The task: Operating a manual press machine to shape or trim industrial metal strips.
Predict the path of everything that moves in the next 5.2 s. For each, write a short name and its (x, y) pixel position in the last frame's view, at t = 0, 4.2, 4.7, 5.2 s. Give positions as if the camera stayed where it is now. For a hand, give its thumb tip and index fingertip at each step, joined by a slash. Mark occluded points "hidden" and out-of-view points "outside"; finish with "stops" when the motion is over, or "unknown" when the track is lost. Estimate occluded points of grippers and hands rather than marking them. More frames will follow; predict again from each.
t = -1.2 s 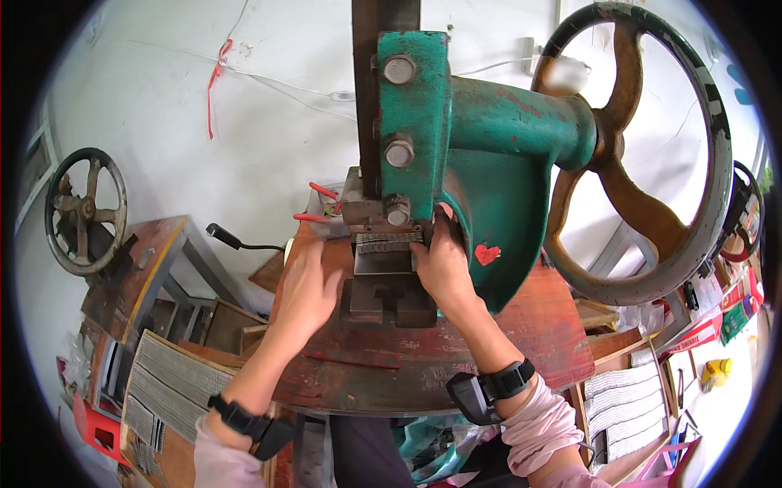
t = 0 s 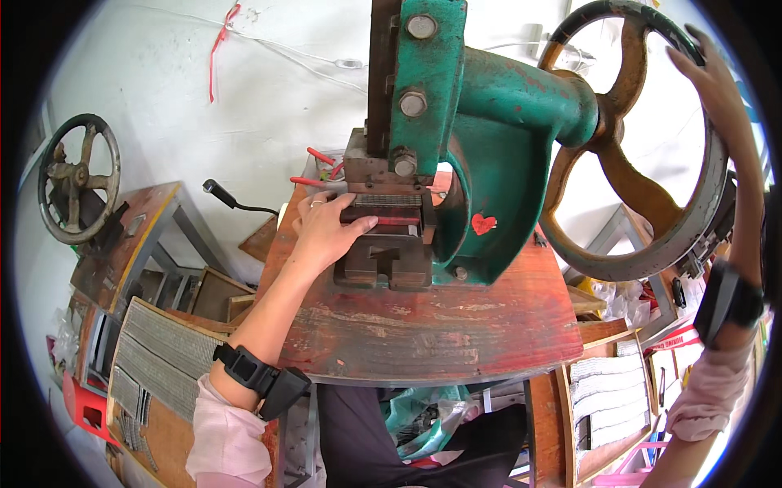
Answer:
flat red bar: (384, 222) (351, 324) stops
bundle of metal strips: (387, 201) (386, 214) (325, 282) (402, 410)
left hand: (370, 223)/(350, 199) (374, 230)/(357, 204) (341, 295)/(316, 290) (395, 421)/(381, 414)
right hand: (660, 46)/(673, 48) (675, 45)/(688, 76) (519, 315)/(554, 267) (401, 393)/(398, 381)

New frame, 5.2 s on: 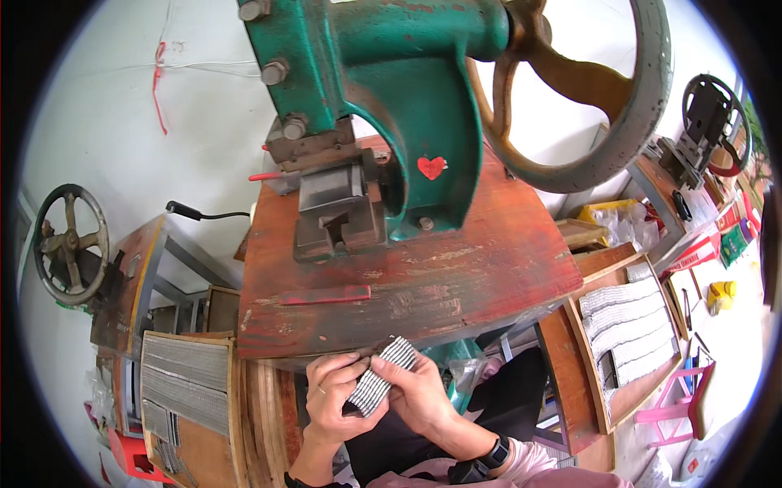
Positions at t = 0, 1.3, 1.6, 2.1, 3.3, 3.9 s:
bundle of metal strips: (381, 376) (452, 390) (448, 385) (462, 373) hidden hidden
bundle of metal strips: hidden hidden (173, 431) (195, 434) (389, 314) (325, 179)
left hand: (383, 389)/(360, 383) (182, 434)/(164, 425) (182, 436)/(165, 427) (206, 444)/(191, 436) (375, 337)/(362, 294) (312, 188)/(264, 143)
right hand: (378, 358)/(375, 347) (446, 397)/(448, 384) (449, 395)/(451, 382) (447, 401)/(452, 385) (403, 331)/(395, 283) (348, 184)/(376, 133)

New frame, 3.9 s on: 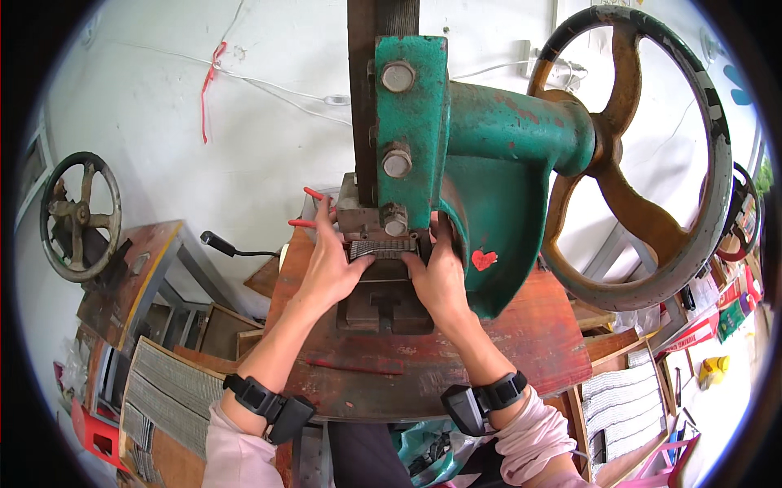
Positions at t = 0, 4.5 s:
large spoked press handwheel: (629, 155) (613, 161)
flat red bar: (357, 368) (367, 269)
left hand: (367, 254)/(326, 195) (359, 268)/(300, 241)
right hand: (403, 257)/(441, 213) (564, 74)/(588, 129)

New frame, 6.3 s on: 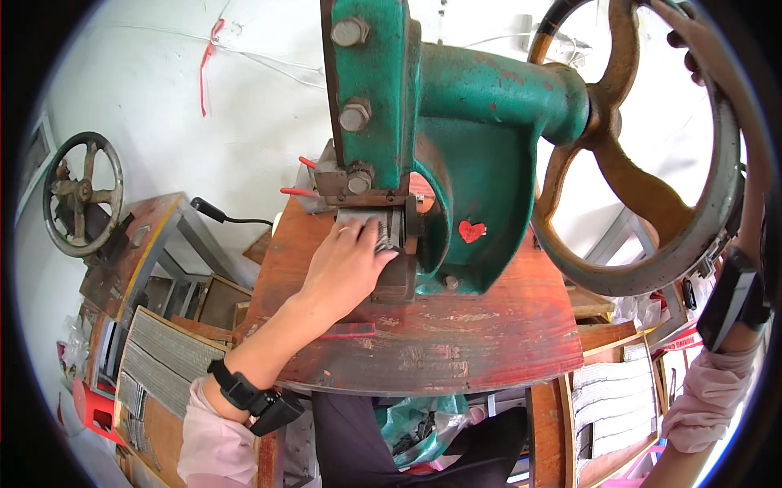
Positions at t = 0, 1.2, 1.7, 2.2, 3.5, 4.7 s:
bundle of metal strips: hidden hidden (126, 401) (132, 408) (403, 362) (356, 219)
left hand: (379, 258)/(363, 225) (258, 414)/(255, 401) (140, 416)/(126, 404) (142, 422)/(129, 412) (384, 381)/(385, 344) (309, 288)/(290, 260)

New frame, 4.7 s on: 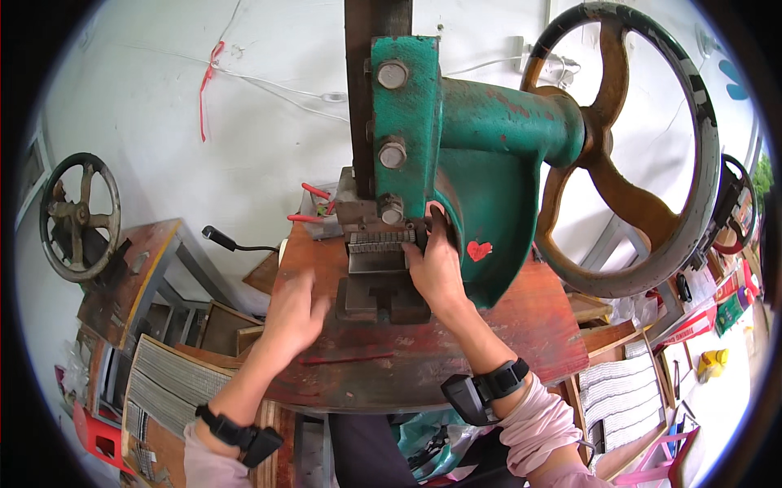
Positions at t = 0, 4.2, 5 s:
bundle of metal strips: (381, 240) (356, 264) (427, 429)
left hand: (335, 309)/(314, 281) (358, 281)/(335, 266) (423, 438)/(414, 428)
right hand: (410, 243)/(437, 205) (655, 142)/(674, 117) (432, 408)/(430, 397)

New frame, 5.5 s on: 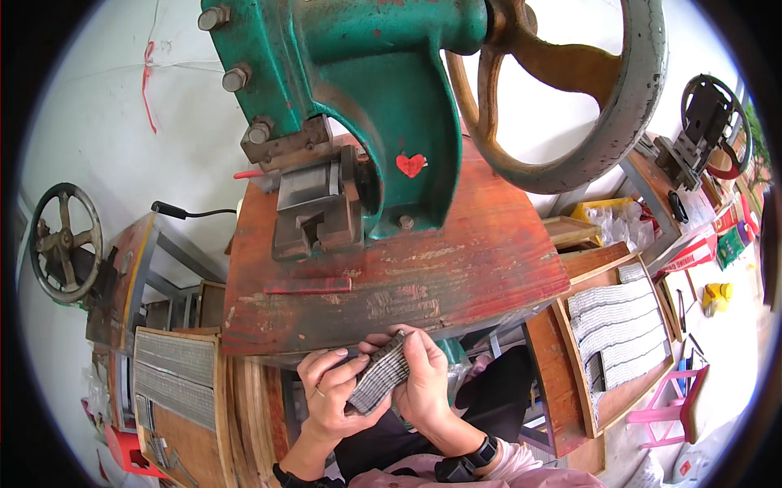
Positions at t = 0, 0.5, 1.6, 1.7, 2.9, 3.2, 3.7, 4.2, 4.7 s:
flat red bar: (308, 287) (308, 287) (308, 287) (308, 287) (308, 287) (308, 287) (308, 287) (308, 287) (314, 301)
bundle of metal strips: (380, 373) (391, 394) hidden hidden hidden hidden hidden hidden hidden
bundle of metal strips: hidden hidden (153, 407) (153, 407) (393, 300) (388, 302) (376, 308) (310, 178) (308, 174)
left hand: (387, 385)/(362, 376) (361, 409)/(347, 391) (161, 417)/(149, 413) (161, 418)/(149, 415) (375, 317)/(380, 289) (386, 323)/(385, 283) (363, 330)/(355, 286) (301, 186)/(253, 145) (300, 307)/(296, 287)
right hand: (407, 336)/(392, 330) (378, 398)/(383, 373) (436, 400)/(441, 386) (434, 402)/(439, 387) (406, 318)/(401, 263) (416, 270)/(403, 255) (395, 321)/(389, 275) (332, 186)/(362, 137) (338, 171)/(351, 124)

